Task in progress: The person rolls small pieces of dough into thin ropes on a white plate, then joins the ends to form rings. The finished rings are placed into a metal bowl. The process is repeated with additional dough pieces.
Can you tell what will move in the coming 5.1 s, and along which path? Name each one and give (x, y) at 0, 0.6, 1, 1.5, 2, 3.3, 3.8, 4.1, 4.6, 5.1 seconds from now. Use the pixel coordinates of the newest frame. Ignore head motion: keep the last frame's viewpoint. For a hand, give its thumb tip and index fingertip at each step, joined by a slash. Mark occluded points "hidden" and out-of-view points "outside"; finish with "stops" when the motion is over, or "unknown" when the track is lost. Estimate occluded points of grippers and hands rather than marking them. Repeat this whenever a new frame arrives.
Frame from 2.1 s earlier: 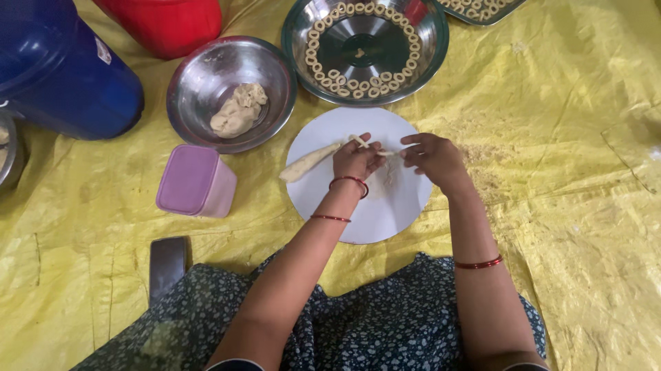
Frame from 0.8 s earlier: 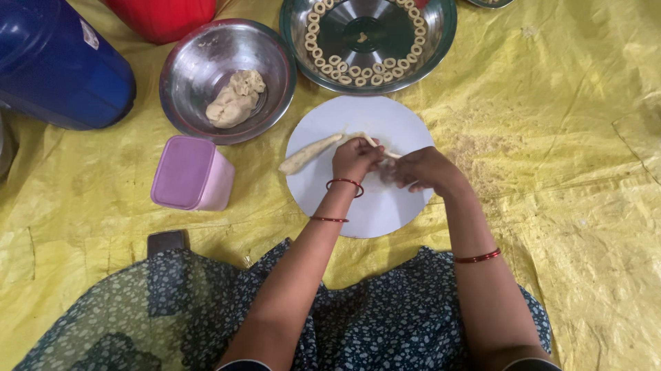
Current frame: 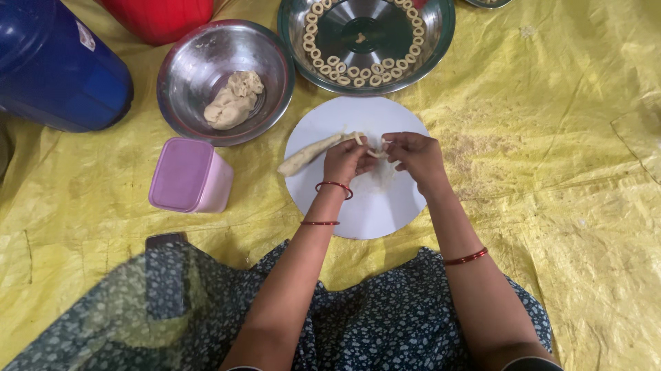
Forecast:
small dough piece (rope/ring): (372, 151) (370, 157) (371, 160) (372, 164) (374, 170) (345, 73) hidden hidden hidden (330, 47)
left hand: (365, 143)/(369, 143) (363, 144)/(370, 146) (366, 150)/(368, 148) (369, 153)/(373, 157) (369, 160)/(361, 145) (333, 69)/(340, 66) (330, 48)/(333, 45) (325, 52)/(326, 52) (323, 50)/(327, 48) (320, 45)/(326, 47)
right hand: (388, 146)/(385, 138) (379, 157)/(377, 151) (376, 163)/(380, 145) (377, 164)/(378, 145) (388, 158)/(376, 146) (424, 135)/(413, 126) stops

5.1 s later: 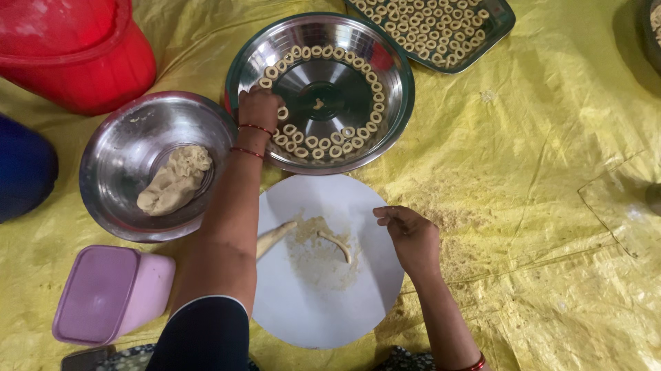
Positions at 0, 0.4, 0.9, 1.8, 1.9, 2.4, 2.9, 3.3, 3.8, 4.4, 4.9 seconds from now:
small dough piece (rope/ring): (339, 242) (339, 242) (339, 242) (335, 233) (334, 231) (327, 241) (326, 242) (317, 247) (316, 255) (318, 258) (319, 262)
left hand: (274, 106)/(280, 106) (276, 109)/(278, 110) (277, 109)/(276, 112) (317, 270)/(332, 260) (318, 269)/(330, 260) (301, 240)/(304, 234) (299, 246)/(299, 231) (299, 245)/(304, 233) (306, 249)/(312, 241) (308, 249)/(311, 244) (310, 257)/(293, 221)
right hand: (391, 223)/(382, 212) (393, 222)/(383, 211) (392, 222)/(382, 211) (343, 253)/(348, 237) (339, 256)/(345, 239) (332, 274)/(327, 256) (331, 261)/(328, 246) (333, 253)/(327, 239) (318, 273)/(317, 249) (316, 280)/(312, 260) (315, 274)/(312, 255)

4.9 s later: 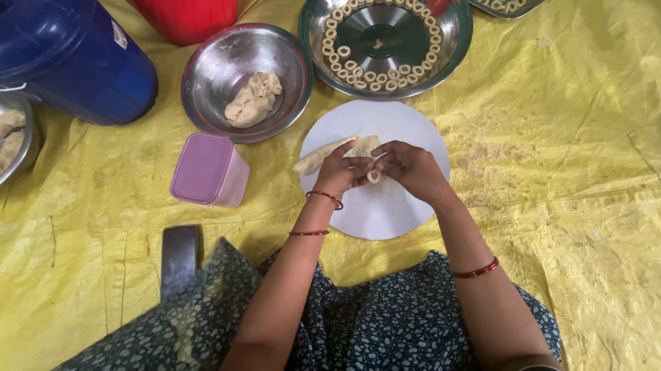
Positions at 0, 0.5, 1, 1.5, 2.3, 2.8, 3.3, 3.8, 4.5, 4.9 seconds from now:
small dough piece (rope/ring): (374, 176) (378, 181) (378, 185) (369, 176) (372, 175) (374, 169) (372, 171) (370, 171) (353, 52) hidden
left hand: (370, 165)/(354, 142) (370, 171)/(359, 147) (370, 186)/(370, 157) (362, 168)/(357, 152) (369, 178)/(366, 153) (372, 169)/(370, 152) (372, 170)/(367, 151) (366, 164)/(370, 152) (351, 53)/(353, 41) (347, 46)/(350, 42)
right hand: (378, 167)/(376, 153) (381, 174)/(373, 151) (403, 163)/(390, 143) (381, 171)/(379, 156) (385, 166)/(377, 148) (385, 163)/(378, 153) (395, 152)/(389, 143) (397, 155)/(392, 146) (405, 159)/(397, 150) (400, 155)/(396, 150)

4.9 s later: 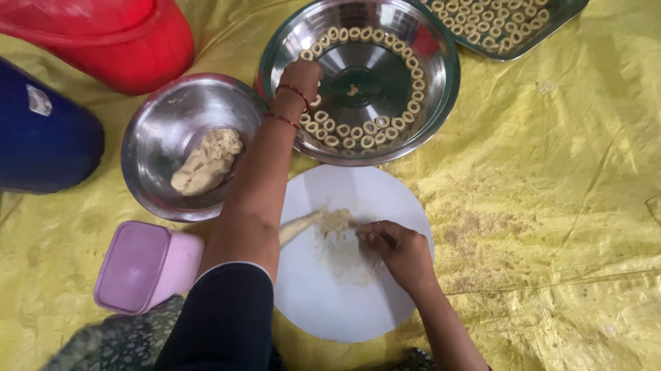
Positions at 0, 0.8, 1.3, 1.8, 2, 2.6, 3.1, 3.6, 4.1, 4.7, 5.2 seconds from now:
small dough piece (rope/ring): hidden hidden (303, 81) (310, 86) (313, 88) (313, 88) (313, 88) (318, 89) (315, 87) (307, 92) (305, 94)
left hand: (312, 84)/(315, 79) (296, 81)/(299, 83) (297, 91)/(302, 91) (297, 79)/(296, 78) (299, 79)/(299, 79) (310, 87)/(307, 84) (298, 93)/(307, 82) (312, 91)/(314, 91) (311, 83)/(308, 85) (302, 85)/(303, 86) (293, 141)/(304, 131)

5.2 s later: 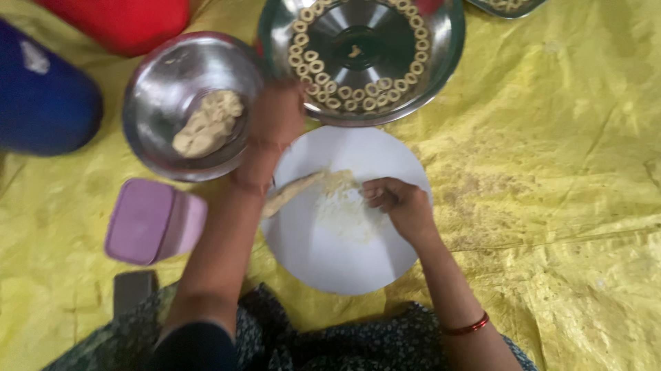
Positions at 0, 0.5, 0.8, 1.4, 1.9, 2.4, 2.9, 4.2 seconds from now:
thick tapered dough log: (292, 192) (285, 191) (295, 199) (300, 216) (299, 203) (295, 192) (314, 223) (313, 231)
left hand: (297, 103)/(307, 93) (295, 202)/(305, 183) (329, 219)/(319, 187) (367, 260)/(338, 210) (373, 229)/(344, 183) (365, 203)/(347, 157) (316, 233)/(311, 219) (382, 217)/(354, 176)
right hand: (381, 198)/(369, 186) (387, 192)/(373, 184) (389, 196)/(375, 186) (391, 190)/(377, 182) (389, 194)/(375, 182) (388, 190)/(376, 181) (385, 192)/(372, 184) (403, 187)/(392, 175)

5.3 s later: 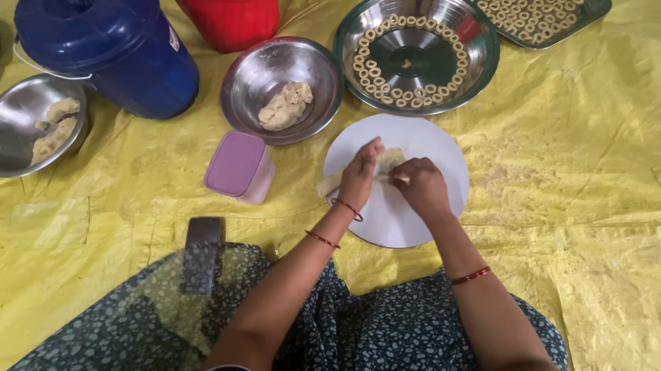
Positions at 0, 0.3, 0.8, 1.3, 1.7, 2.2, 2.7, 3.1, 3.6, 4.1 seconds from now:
thick tapered dough log: (339, 180) (338, 179) (342, 174) (355, 160) (345, 158) (351, 157) stops
short thin dough strip: (393, 177) (388, 170) (390, 173) (392, 176) (394, 179) (400, 174) (397, 176) (394, 182) (410, 170) (415, 166)
left hand: (370, 152)/(376, 142) (376, 160)/(385, 160) (353, 190)/(352, 169) (352, 168)/(365, 144) (363, 183)/(380, 154) (481, 264)/(505, 271) (368, 280)/(381, 284) (396, 233)/(410, 227) (418, 202)/(399, 162) (420, 187)/(405, 154)
right hand: (391, 181)/(392, 173) (397, 178)/(398, 167) (375, 209)/(399, 168) (371, 206)/(395, 165) (395, 204)/(403, 164) (416, 199)/(411, 173) (418, 189)/(405, 159) (400, 201)/(405, 170) (453, 182)/(457, 156) (456, 180)/(460, 150)

